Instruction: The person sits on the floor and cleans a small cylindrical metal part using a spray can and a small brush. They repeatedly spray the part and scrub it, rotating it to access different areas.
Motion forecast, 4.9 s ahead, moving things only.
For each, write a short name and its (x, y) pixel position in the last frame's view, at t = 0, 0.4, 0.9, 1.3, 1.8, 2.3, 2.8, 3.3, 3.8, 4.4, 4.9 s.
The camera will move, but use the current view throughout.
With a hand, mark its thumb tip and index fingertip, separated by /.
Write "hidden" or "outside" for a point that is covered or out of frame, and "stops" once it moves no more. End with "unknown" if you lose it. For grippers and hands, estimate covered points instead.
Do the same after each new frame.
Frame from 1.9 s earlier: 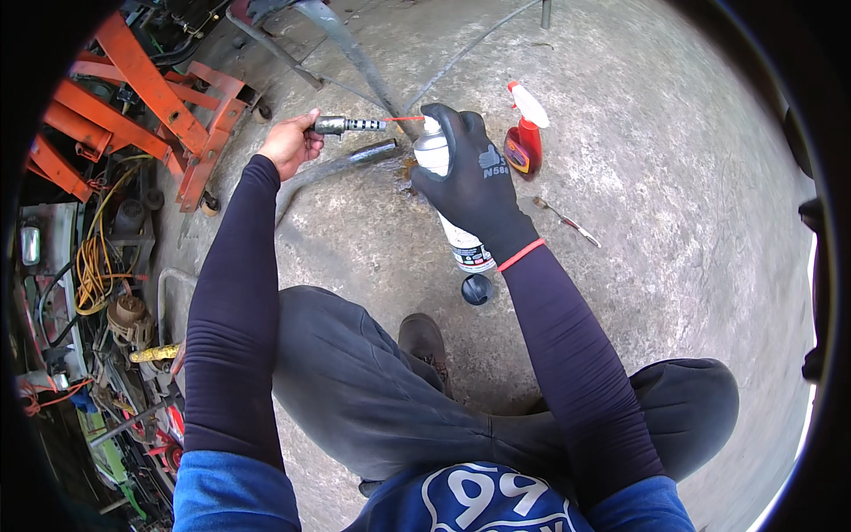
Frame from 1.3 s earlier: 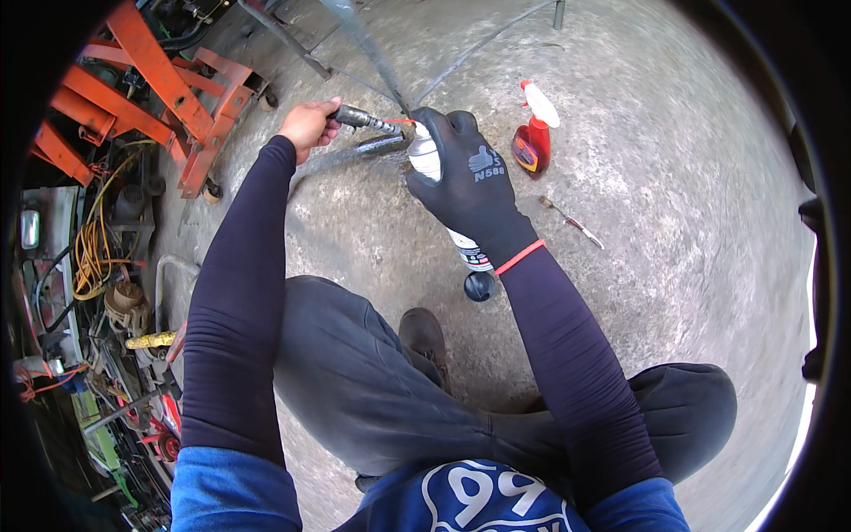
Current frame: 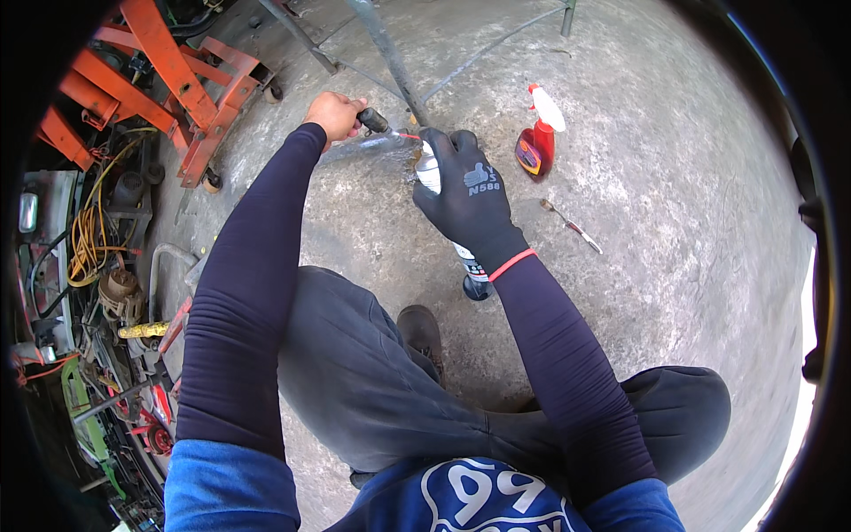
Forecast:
cylindrical metal solenoid valve: (379, 124) (377, 124) (363, 129) (350, 117) (346, 107) (348, 108) (339, 96) (345, 99) (395, 115) (395, 122) (398, 125)
white aerosol can with red straw: (449, 210) (446, 212) (508, 190) (480, 195) (474, 190) (476, 191) (488, 198) (496, 194) (476, 216) (471, 227) (471, 225)
left hand: (368, 99)/(359, 118) (367, 102)/(359, 119) (339, 105)/(343, 117) (323, 96)/(332, 106) (318, 89)/(329, 99) (318, 89)/(329, 100) (310, 81)/(323, 88) (316, 78)/(328, 88) (374, 94)/(373, 107) (378, 101)/(374, 125) (372, 109)/(363, 131)
right hand: (422, 185)/(427, 133) (421, 187)/(427, 137) (490, 147)/(511, 107) (458, 153)/(482, 102) (444, 149)/(468, 90) (450, 143)/(476, 93) (480, 140)/(483, 97) (480, 135)/(487, 92) (455, 181)/(477, 137) (455, 189)/(475, 151) (453, 193)/(474, 150)

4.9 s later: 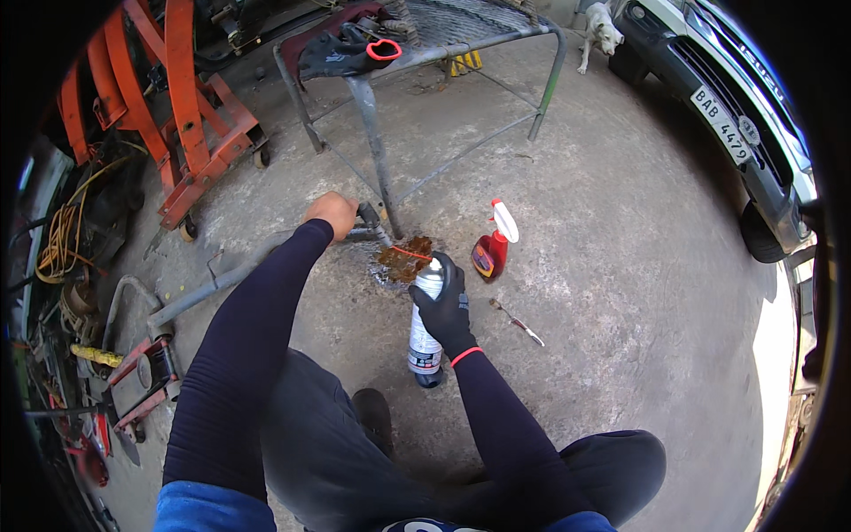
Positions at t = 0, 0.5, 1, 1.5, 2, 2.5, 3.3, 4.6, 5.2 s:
right hand: (414, 290)/(437, 253) (412, 294)/(435, 256) (411, 295)/(433, 258) (415, 292)/(439, 255) (418, 291)/(441, 253) (433, 283)/(460, 248) (443, 274)/(468, 241) (410, 285)/(428, 243) (410, 286)/(427, 245)

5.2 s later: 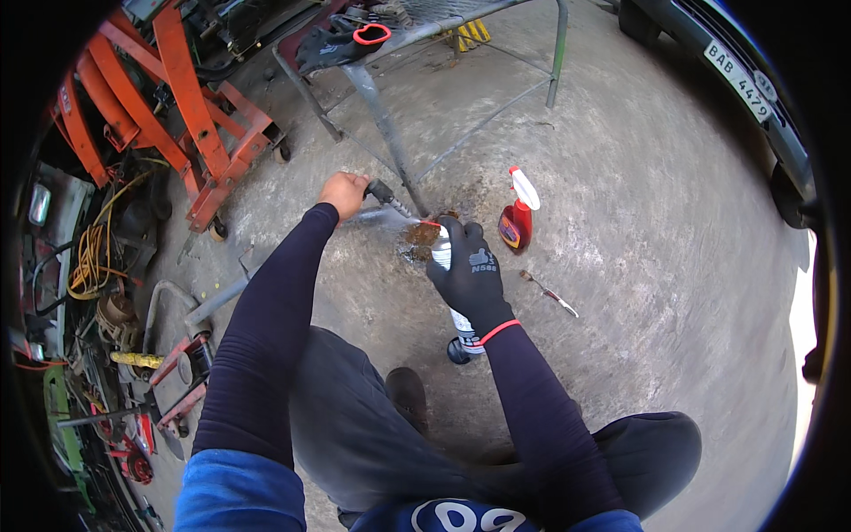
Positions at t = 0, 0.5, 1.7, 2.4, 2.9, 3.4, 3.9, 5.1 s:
cylindrical metal solenoid valve: (387, 197) (325, 161) (364, 184) (382, 196) (384, 202) (377, 200) (385, 205) (404, 222)
white aerosol can with red straw: (457, 295) (490, 265) (471, 275) (455, 288) (444, 299) (468, 278) (450, 290) (493, 275)
left hand: (366, 176)/(360, 195) (310, 157)/(314, 182) (336, 181)/(337, 196) (361, 176)/(350, 189) (363, 179)/(347, 190) (374, 181)/(364, 192) (376, 185)/(369, 193) (390, 213)/(388, 207)
right hand: (433, 262)/(447, 219) (467, 220)/(488, 180) (446, 239)/(467, 198) (428, 257)/(441, 215) (421, 273)/(433, 227) (454, 240)/(483, 202) (424, 260)/(443, 220) (474, 281)/(512, 235)

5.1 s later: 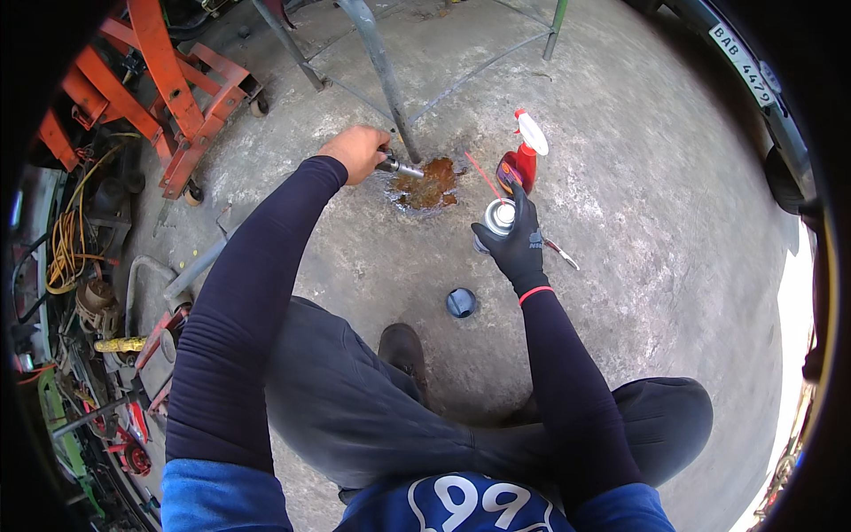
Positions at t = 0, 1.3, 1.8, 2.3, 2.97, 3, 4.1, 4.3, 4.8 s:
cylindrical metal solenoid valve: (398, 166) (410, 163) (394, 155) (403, 178) (401, 184) (405, 186) hidden hidden (426, 171)
left hand: (382, 158)/(379, 151) (400, 168)/(394, 153) (383, 157)/(376, 146) (391, 182)/(389, 170) (398, 193)/(396, 180) (398, 192)/(396, 179) (435, 177)/(435, 166) (420, 183)/(423, 174) (417, 175)/(410, 167)
right hand: (475, 229)/(515, 181) (462, 505)/(420, 479) (442, 473)/(411, 442) (498, 432)/(475, 397) (500, 431)/(481, 394) (500, 430)/(481, 394) (488, 432)/(450, 386) (495, 427)/(475, 390) (510, 435)/(488, 393)

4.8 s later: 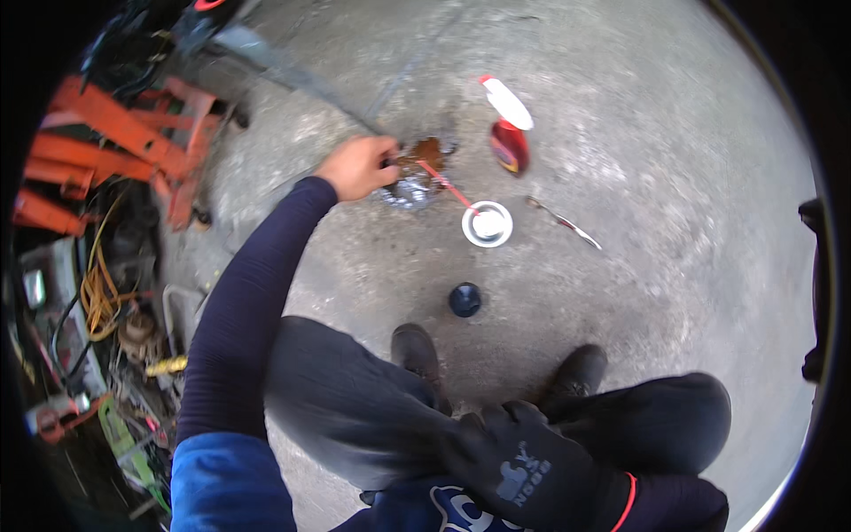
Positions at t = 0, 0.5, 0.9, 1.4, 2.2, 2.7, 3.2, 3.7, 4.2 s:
cylindrical metal solenoid valve: (403, 165) hidden hidden hidden (390, 169) (376, 181) stops
small toothbrush: (564, 222) (564, 222) (564, 222) (564, 222) (564, 222) (566, 219) (537, 202) stops
left hand: (393, 172)/(385, 164) (437, 160)/(436, 145) (431, 160)/(433, 143) (393, 165)/(391, 157) (369, 161)/(368, 149) (368, 184)/(370, 170) (372, 180)/(372, 167) (362, 183)/(364, 168) (367, 184)/(364, 171)
right hand: (480, 473)/(459, 431) (470, 478)/(435, 434) (452, 456)/(412, 410) (476, 456)/(449, 401) (580, 345)/(576, 300) (579, 234)/(583, 224) (505, 274)/(521, 255) (462, 295)/(467, 286) (435, 255)/(431, 243)

